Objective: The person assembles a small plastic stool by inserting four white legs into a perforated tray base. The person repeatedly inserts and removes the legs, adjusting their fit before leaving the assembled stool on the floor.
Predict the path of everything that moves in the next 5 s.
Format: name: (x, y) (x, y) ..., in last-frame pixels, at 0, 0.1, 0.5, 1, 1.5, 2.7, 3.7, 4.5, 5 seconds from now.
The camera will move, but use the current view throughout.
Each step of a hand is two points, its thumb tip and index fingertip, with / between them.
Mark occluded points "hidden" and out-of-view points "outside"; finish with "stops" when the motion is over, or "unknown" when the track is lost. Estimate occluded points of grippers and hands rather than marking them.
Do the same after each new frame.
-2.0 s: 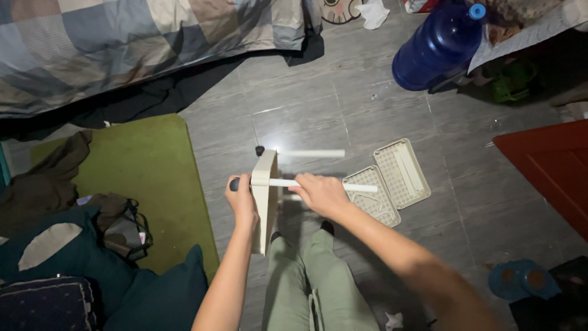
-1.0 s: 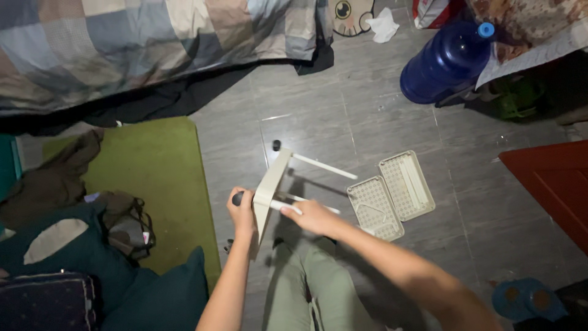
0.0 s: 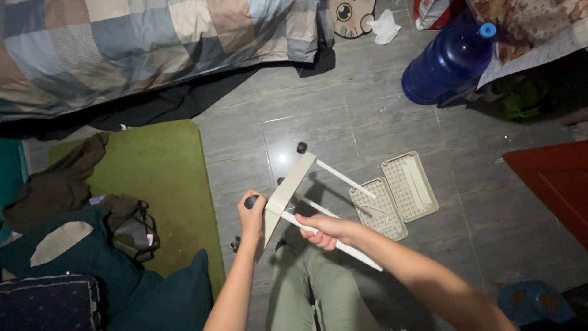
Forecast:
cream perforated tray base with legs and wheels: (287, 195) (287, 192) (288, 212) (287, 199) (286, 186) (277, 203) (298, 166) (288, 187) (281, 195)
white plastic leg tube: (331, 241) (331, 238) (339, 202) (354, 190) (362, 177) (354, 196) (335, 186) (337, 196) (328, 203)
black caster wheel: (251, 201) (253, 204) (258, 192) (259, 176) (273, 157) (272, 166) (270, 161) (273, 170) (270, 176)
left hand: (265, 196)/(263, 201) (266, 197)/(264, 202) (265, 182)/(265, 189) (255, 165)/(262, 174) (267, 144)/(271, 154) (282, 158)/(278, 168) (291, 193)/(263, 167) (290, 201)/(259, 167) (281, 205)/(255, 173)
right hand: (300, 221)/(308, 238) (302, 221)/(309, 236) (316, 206)/(320, 201) (329, 191)/(335, 186) (337, 176)/(342, 169) (331, 188)/(332, 192) (319, 190)/(324, 187) (319, 188)/(315, 197) (313, 201)/(320, 196)

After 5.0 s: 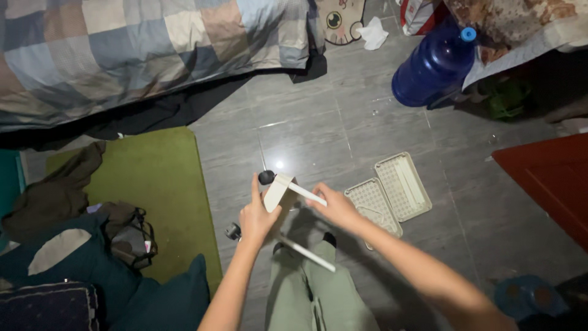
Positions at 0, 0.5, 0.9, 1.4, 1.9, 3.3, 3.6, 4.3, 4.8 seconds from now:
cream perforated tray base with legs and wheels: (277, 196) (279, 193) (275, 181) (276, 182) (282, 184) (279, 184) (275, 169) (275, 178) (271, 169)
white plastic leg tube: (323, 202) (331, 204) (328, 211) (336, 193) (335, 195) (329, 189) (322, 204) (331, 176) (324, 186)
black caster wheel: (266, 177) (266, 173) (266, 160) (263, 156) (263, 160) (254, 158) (256, 154) (254, 146) (258, 142)
left hand: (278, 205)/(252, 174) (280, 205)/(268, 174) (271, 198)/(262, 170) (277, 192)/(263, 165) (277, 194)/(265, 167) (272, 194)/(256, 167) (267, 194)/(256, 166) (271, 184)/(256, 152) (268, 184)/(260, 151)
right hand: (309, 201)/(315, 196) (310, 195)/(314, 195) (308, 187)/(307, 205) (306, 178)/(314, 184) (309, 187)/(318, 184) (306, 185)/(312, 182) (305, 183)/(306, 198) (303, 172)/(312, 170) (306, 173)/(312, 188)

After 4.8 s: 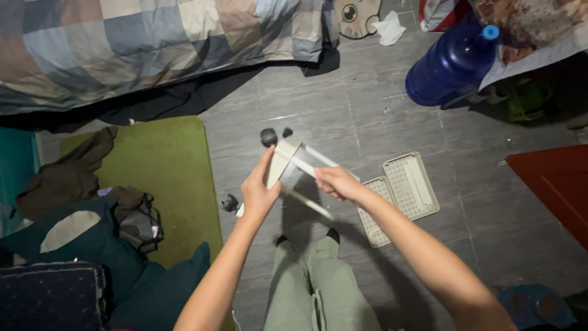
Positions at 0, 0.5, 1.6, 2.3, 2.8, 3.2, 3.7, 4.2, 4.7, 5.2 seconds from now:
cream perforated tray base with legs and wheels: (280, 165) (283, 162) (288, 175) (290, 190) (286, 178) (289, 171) (292, 188) (285, 175) (292, 181) (288, 200)
white plastic leg tube: (333, 184) (349, 169) (349, 166) (344, 183) (344, 184) (336, 184) (349, 178) (338, 205) (358, 192) (354, 167)
black caster wheel: (268, 137) (268, 128) (266, 133) (273, 146) (273, 145) (277, 145) (273, 148) (275, 146) (280, 152) (272, 172)
left hand: (276, 180)/(270, 147) (283, 168)/(270, 135) (282, 171)/(269, 137) (283, 182)/(275, 152) (285, 184)/(277, 151) (285, 188)/(279, 155) (288, 183)/(276, 152) (277, 187)/(275, 155) (288, 188)/(281, 165) (292, 197)/(274, 149)
right hand: (315, 170)/(320, 186) (308, 159)/(312, 148) (301, 155)/(306, 149) (305, 171)/(312, 166) (307, 165)/(310, 165) (307, 176)/(314, 174) (310, 168)/(320, 168) (312, 173)/(317, 192) (296, 167)/(304, 169) (304, 177)/(304, 170)

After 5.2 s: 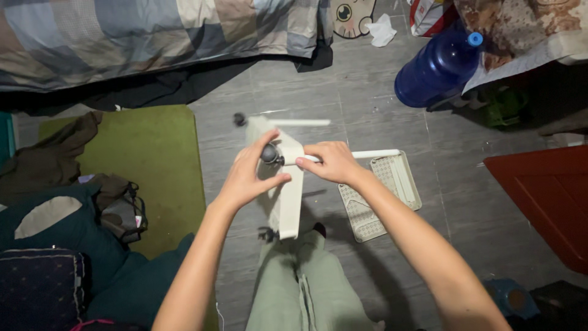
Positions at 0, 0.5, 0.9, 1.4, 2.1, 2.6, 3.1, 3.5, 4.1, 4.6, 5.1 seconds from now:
cream perforated tray base with legs and wheels: (283, 184) (267, 200) (293, 188) (280, 175) (291, 187) (292, 180) (317, 189) (313, 189) (315, 205) (310, 197) (317, 154)
white plastic leg tube: (349, 155) (338, 152) (335, 112) (350, 108) (371, 91) (353, 80) (365, 105) (352, 132) (345, 148) (307, 121) (234, 202)
black caster wheel: (269, 154) (269, 165) (273, 183) (313, 204) (323, 241) (323, 224) (321, 236) (298, 243) (301, 258) (269, 244) (271, 230)
left hand: (288, 181)/(272, 132) (295, 186)/(281, 150) (302, 187)/(284, 154) (302, 189)/(303, 157) (323, 220)/(307, 175) (317, 203)/(301, 168) (314, 220)/(311, 189) (323, 220)/(304, 205) (322, 215)/(303, 220) (283, 202)/(274, 203) (244, 168)/(252, 164)
right hand: (299, 163)/(300, 157) (292, 159)/(299, 163) (288, 179)/(293, 152) (313, 191)/(316, 160) (331, 224)/(326, 175) (328, 209)/(323, 157) (376, 143)/(341, 141) (383, 93)/(356, 91) (385, 84)/(363, 95) (341, 179)/(335, 193) (351, 173)/(358, 146)

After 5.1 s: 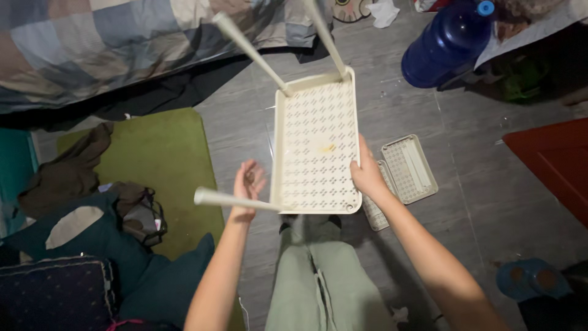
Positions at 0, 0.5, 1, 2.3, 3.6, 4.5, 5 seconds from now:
cream perforated tray base with legs and wheels: (317, 145) (315, 143) (280, 152) (308, 154) (312, 147) (311, 166) (309, 165)
white plastic leg tube: (239, 201) (308, 185) (326, 133) hidden (242, 202) (221, 110) (220, 114)
black caster wheel: (277, 225) (279, 213) (282, 204) (234, 175) (240, 122) hidden hidden
left hand: (245, 166)/(254, 162) (282, 155)/(284, 151) (274, 155)/(268, 153) (219, 160)/(240, 165) (231, 146)/(241, 141) (241, 167)/(236, 147) (246, 171)/(243, 167)
right hand: (353, 162)/(358, 133) (348, 162)/(349, 145) (318, 201)/(319, 177) (372, 139)/(363, 142) (384, 131)/(387, 133) (380, 128)/(381, 139) (376, 136)/(378, 140)

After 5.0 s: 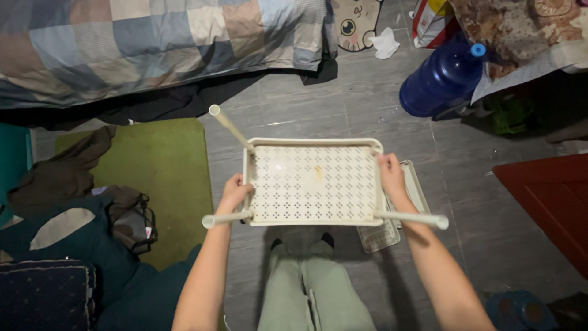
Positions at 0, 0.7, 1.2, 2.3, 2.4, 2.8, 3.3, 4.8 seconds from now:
cream perforated tray base with legs and wheels: (314, 182) (302, 190) (299, 188) (308, 178) (308, 177) (305, 179) (296, 184) (298, 194)
white plastic leg tube: (232, 129) (248, 156) (259, 147) (245, 158) (244, 159) (254, 158) (248, 159) (261, 182)
left hand: (252, 185)/(249, 181) (245, 195)/(240, 191) (251, 197)/(242, 184) (255, 213)/(259, 214) (256, 213)/(260, 214) (253, 213)/(258, 212) (257, 208)/(259, 208) (259, 218)/(259, 223)
right hand: (380, 158)/(382, 162) (368, 230)/(367, 216) (368, 243)/(360, 233) (364, 221)/(366, 211) (361, 218)/(363, 216) (363, 212)/(360, 217) (362, 213)/(358, 215) (341, 210)/(338, 212)

